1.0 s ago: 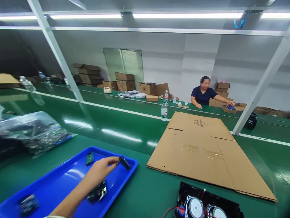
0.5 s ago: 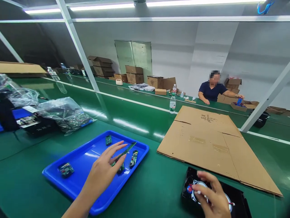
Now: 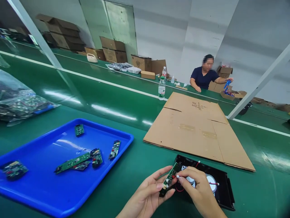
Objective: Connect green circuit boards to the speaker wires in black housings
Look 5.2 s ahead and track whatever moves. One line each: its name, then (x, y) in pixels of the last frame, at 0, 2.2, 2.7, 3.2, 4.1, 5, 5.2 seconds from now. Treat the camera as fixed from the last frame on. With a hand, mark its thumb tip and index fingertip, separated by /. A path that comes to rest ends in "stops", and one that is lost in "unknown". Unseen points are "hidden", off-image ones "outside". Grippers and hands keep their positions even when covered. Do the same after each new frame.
small green circuit board: (169, 179) hidden hidden (162, 186) (169, 185) (166, 186) (166, 186)
right hand: (179, 177)/(174, 181) (188, 189)/(187, 186) (193, 177)/(191, 185) (175, 185)/(173, 189) (176, 184)/(176, 195) (173, 187)/(174, 190) (172, 188)/(174, 188)

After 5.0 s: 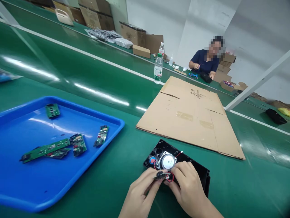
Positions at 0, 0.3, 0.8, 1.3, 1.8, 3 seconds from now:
left hand: (162, 179)/(169, 174) (162, 179)/(169, 177) (160, 174)/(159, 167) (161, 176)/(156, 177) (165, 183)/(163, 181) (163, 180)/(166, 177)
right hand: (169, 177)/(170, 179) (168, 178)/(170, 177) (186, 161)/(182, 163) (173, 173)/(165, 172) (174, 171)/(172, 177) (175, 173)/(171, 178)

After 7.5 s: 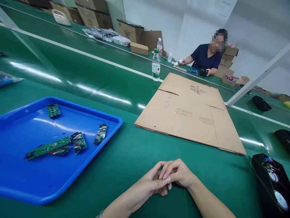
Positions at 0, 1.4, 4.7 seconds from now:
black speaker housing: (203, 73) (203, 73) (202, 106)
left hand: (172, 176)/(173, 168) (172, 180)/(173, 169) (185, 113)/(183, 110)

